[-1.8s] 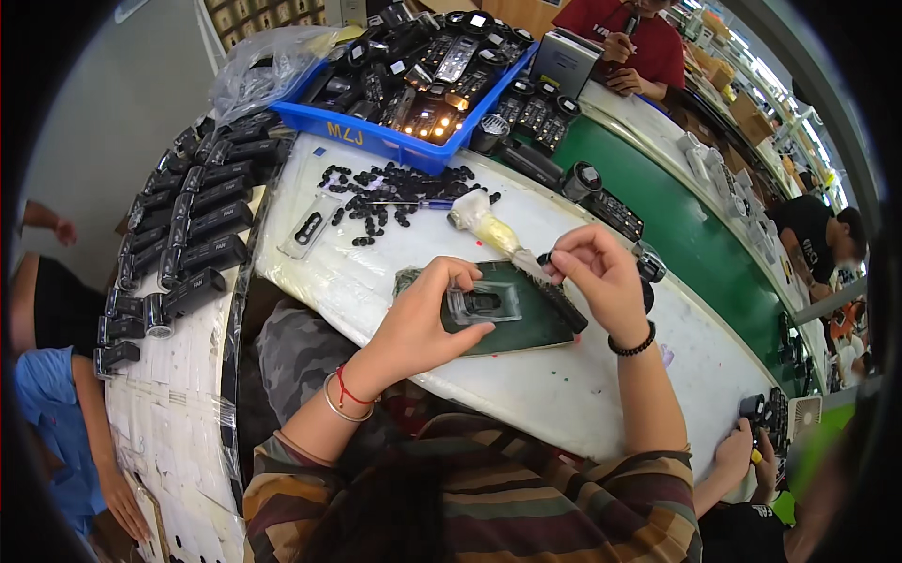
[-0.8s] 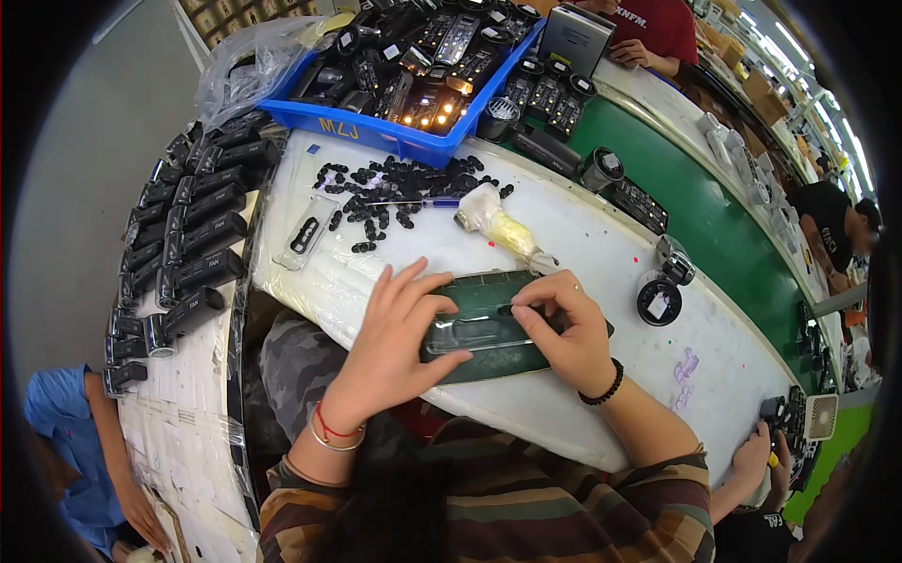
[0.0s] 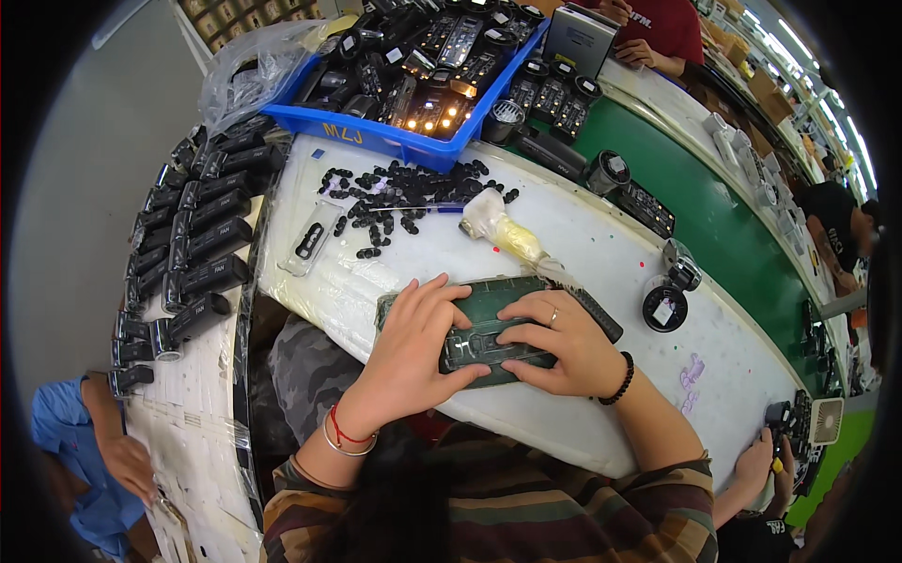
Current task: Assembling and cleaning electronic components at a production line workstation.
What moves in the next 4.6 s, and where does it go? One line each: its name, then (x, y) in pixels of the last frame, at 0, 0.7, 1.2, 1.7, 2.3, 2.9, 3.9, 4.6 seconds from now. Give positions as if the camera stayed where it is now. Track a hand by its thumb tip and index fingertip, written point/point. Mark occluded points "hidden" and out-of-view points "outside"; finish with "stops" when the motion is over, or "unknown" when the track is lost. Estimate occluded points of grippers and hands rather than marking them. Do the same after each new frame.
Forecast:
hammer with padded head: (527, 249) (527, 249) (527, 249) (527, 249) (527, 249) (527, 249) (589, 263) (577, 373)
black handheld fan body: hidden hidden hidden (388, 52) (482, 308) (472, 343) stops
left hand: (479, 368)/(467, 322) (478, 370)/(490, 344) (467, 289)/(477, 259) (413, 75)/(409, 38) (482, 336)/(388, 233) (421, 317)/(434, 311) (426, 321)/(432, 315) (434, 321)/(435, 317)
right hand: (515, 366)/(510, 343) (513, 365)/(512, 346) (508, 367)/(513, 346) (502, 367)/(508, 349) (509, 357)/(538, 259) (487, 368)/(472, 312) (618, 335)/(617, 306) (600, 430)/(597, 403)

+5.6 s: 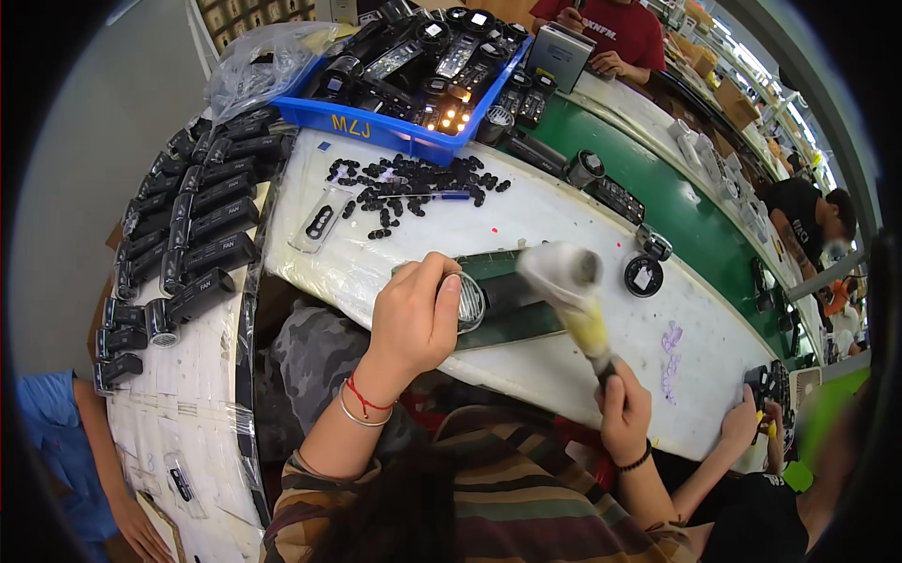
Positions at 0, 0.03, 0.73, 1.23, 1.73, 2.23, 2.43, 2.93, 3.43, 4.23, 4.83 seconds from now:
hammer with padded head: (588, 331) (565, 325) (585, 290) (575, 244) stops
clear plastic cover: (180, 483) (180, 483) (180, 483) (180, 483) (180, 483) (180, 483) (180, 483) (180, 483) (180, 483) (483, 296) (487, 299)
black handheld fan body: (490, 296) (485, 296) (497, 291) (481, 257) (507, 220) (510, 222) (498, 237) (237, 333) (183, 333) stops
small black button strip: hidden hidden hidden hidden hidden hidden hidden hidden hidden (418, 217) (501, 260)
left hand: (454, 277)/(455, 275) (454, 277)/(455, 275) (450, 271)/(450, 269) (438, 216)/(449, 207) (497, 243)/(479, 195) (498, 245)/(477, 198) (492, 253)/(468, 211) (210, 334)/(213, 330) (185, 354)/(152, 338) (468, 323)/(468, 282) (470, 320)/(479, 278)
right hand: (597, 380)/(591, 362) (593, 377)/(588, 359) (606, 340)/(609, 320) (476, 291)/(474, 224) (524, 222)/(498, 199) (524, 223)/(514, 195) (513, 238)/(508, 202) (513, 254)/(481, 231) (514, 247)/(488, 255) (420, 221)/(425, 216) (500, 261)/(500, 251)

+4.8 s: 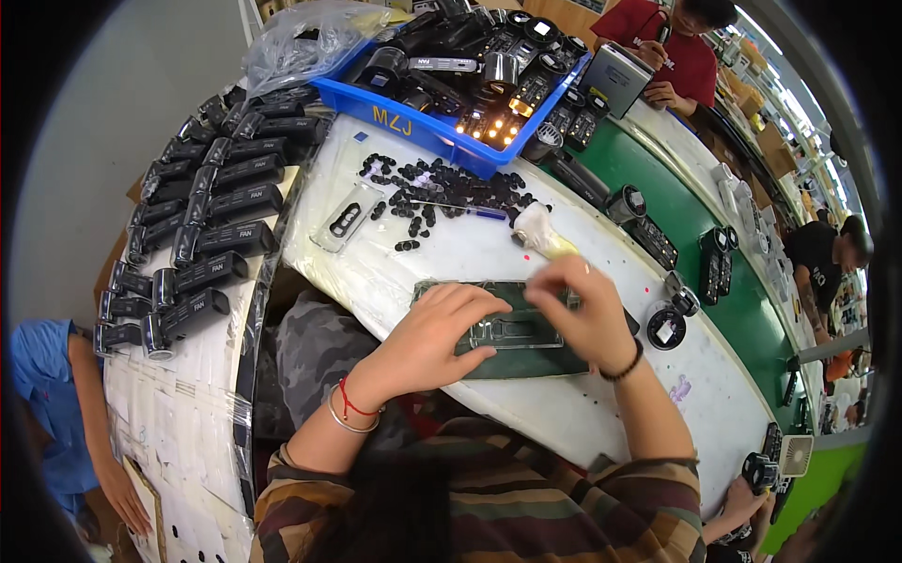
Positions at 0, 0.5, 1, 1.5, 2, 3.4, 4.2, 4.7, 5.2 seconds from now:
hammer with padded head: (561, 253) (561, 253) (561, 253) (561, 253) (561, 253) (561, 253) (618, 279) (596, 368) (572, 349)
clear plastic cover: (510, 331) (506, 333) (509, 331) (510, 332) (533, 333) hidden hidden hidden hidden
black handheld fan body: (395, 77) (395, 77) (395, 77) (395, 77) (428, 52) (495, 314) (510, 320) (513, 317) (499, 312)
small black button strip: (531, 293) (516, 333) hidden hidden hidden hidden hidden hidden hidden
left hand: (488, 349)/(506, 308) (488, 352)/(503, 317) (491, 360)/(516, 338) (421, 101)/(400, 71) (410, 44)/(376, 0) (455, 280)/(471, 287) (455, 284)/(471, 285) (463, 292)/(473, 287) (470, 295)/(474, 289)
right hand: (530, 293)/(532, 284) (538, 342)/(532, 332) (532, 356)/(531, 335) (528, 356)/(536, 337) (536, 346)/(559, 300) (501, 356)/(500, 294) (634, 333)/(635, 309) (609, 411)/(604, 388) (588, 392)/(589, 361)

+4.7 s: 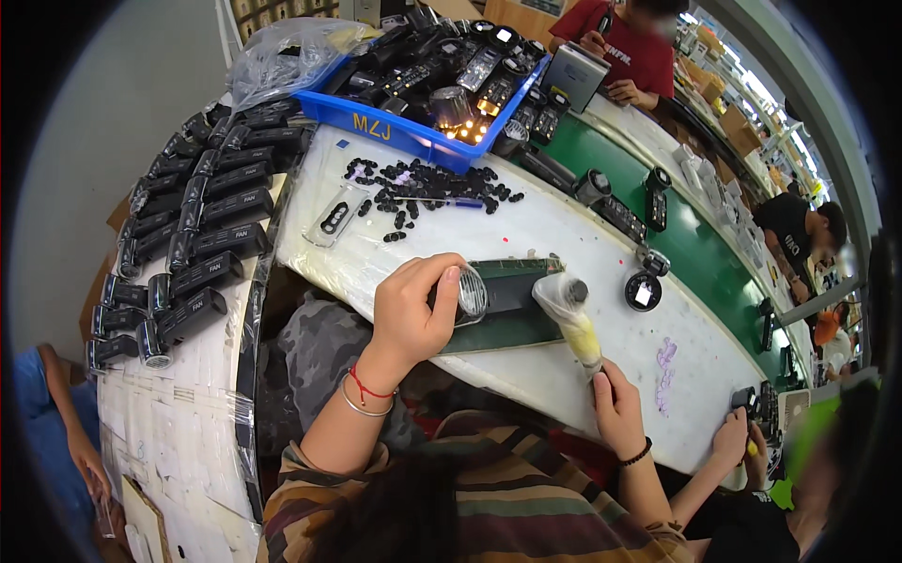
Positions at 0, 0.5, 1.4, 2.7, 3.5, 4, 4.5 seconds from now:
hammer with padded head: (581, 338) (555, 323) (560, 323) (577, 265) stops
black handheld fan body: (498, 294) (484, 291) (479, 295) (480, 304) (497, 268) (501, 267) (528, 249)
left hand: (450, 271)/(458, 267) (457, 273)/(459, 269) (456, 273)/(455, 266) (461, 302)/(464, 275) (485, 286)/(476, 252) (489, 283)/(482, 244) (551, 335)/(502, 222)
right hand: (599, 377)/(591, 357) (577, 360)/(573, 332) (586, 353)/(580, 331) (488, 333)/(482, 278) (514, 257)/(510, 241) (521, 255)/(519, 240) (558, 239)/(546, 222)

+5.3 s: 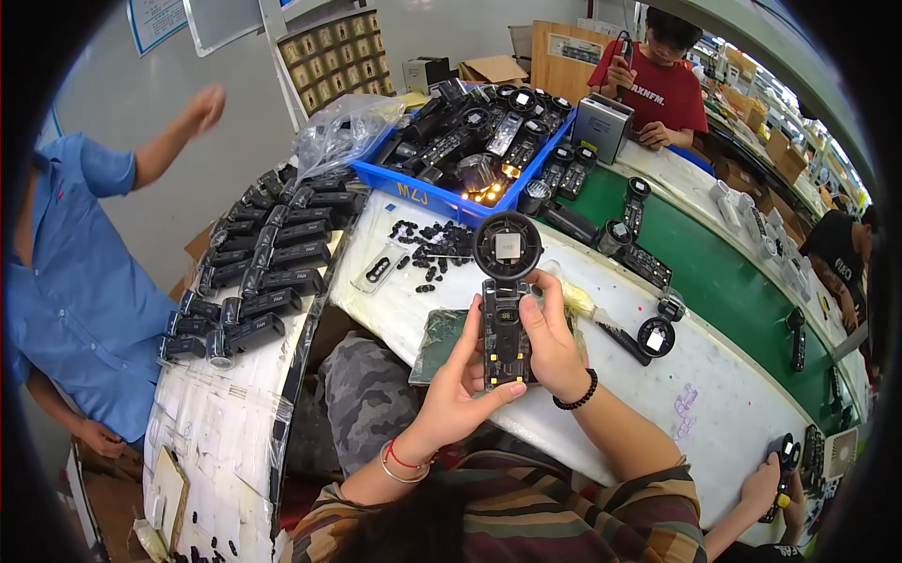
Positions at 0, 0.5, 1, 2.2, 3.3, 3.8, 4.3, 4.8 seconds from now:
clear plastic cover: (378, 269) (378, 269) (378, 269) hidden (381, 269) (409, 324) (498, 351) (494, 354)
black handheld fan body: (506, 300) (509, 327) (253, 393) hidden (230, 367) stops
small black button strip: hidden hidden hidden hidden (426, 290) (427, 291) (511, 345) (504, 356)
left hand: (521, 386)/(474, 296) (517, 406)/(478, 320) (283, 418)/(249, 403) (558, 337)/(522, 149) (384, 278)/(369, 247) (407, 343)/(401, 304) (495, 372)/(503, 322) (495, 377)/(502, 330)
right hand: (522, 294)/(519, 272) (509, 313)/(519, 292) (497, 325)/(476, 349) (488, 331)/(479, 354) (514, 306)/(512, 310) (432, 290)/(436, 282) (519, 350)/(517, 339) (517, 360)/(517, 350)

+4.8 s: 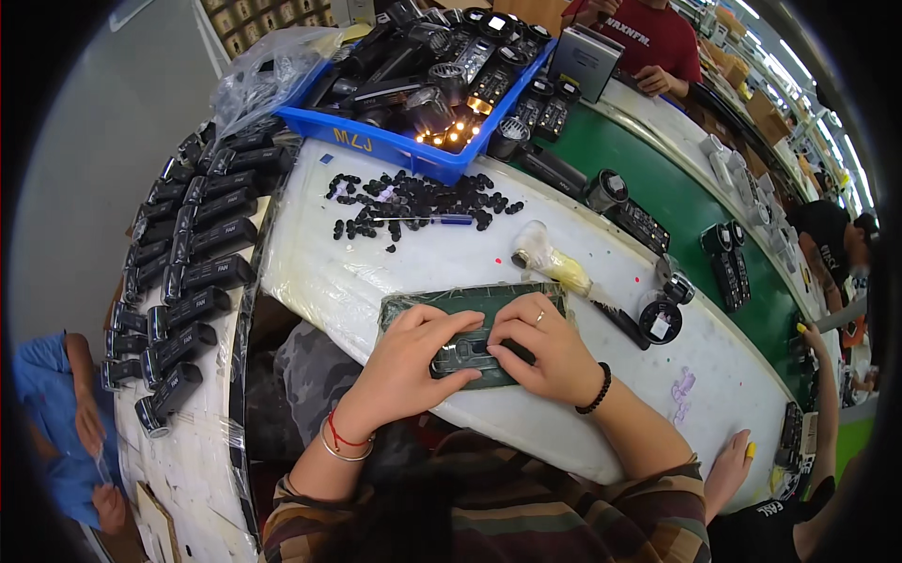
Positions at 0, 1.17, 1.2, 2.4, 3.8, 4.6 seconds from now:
hammer with padded head: (575, 280) (575, 280) (575, 280) (575, 280) (649, 385) (589, 359)
black handheld fan body: (409, 99) (414, 98) (418, 98) (464, 338) stops
left hand: (474, 376)/(480, 318) (443, 122)/(415, 85) (445, 121)/(417, 85) (451, 317)/(449, 308) (434, 324)/(433, 312) (445, 312)/(438, 310)
right hand: (499, 352)/(499, 341) (484, 369)/(495, 349) (484, 369)/(494, 349) (476, 369)/(470, 314) (637, 387)/(630, 351) (576, 381)/(579, 330)

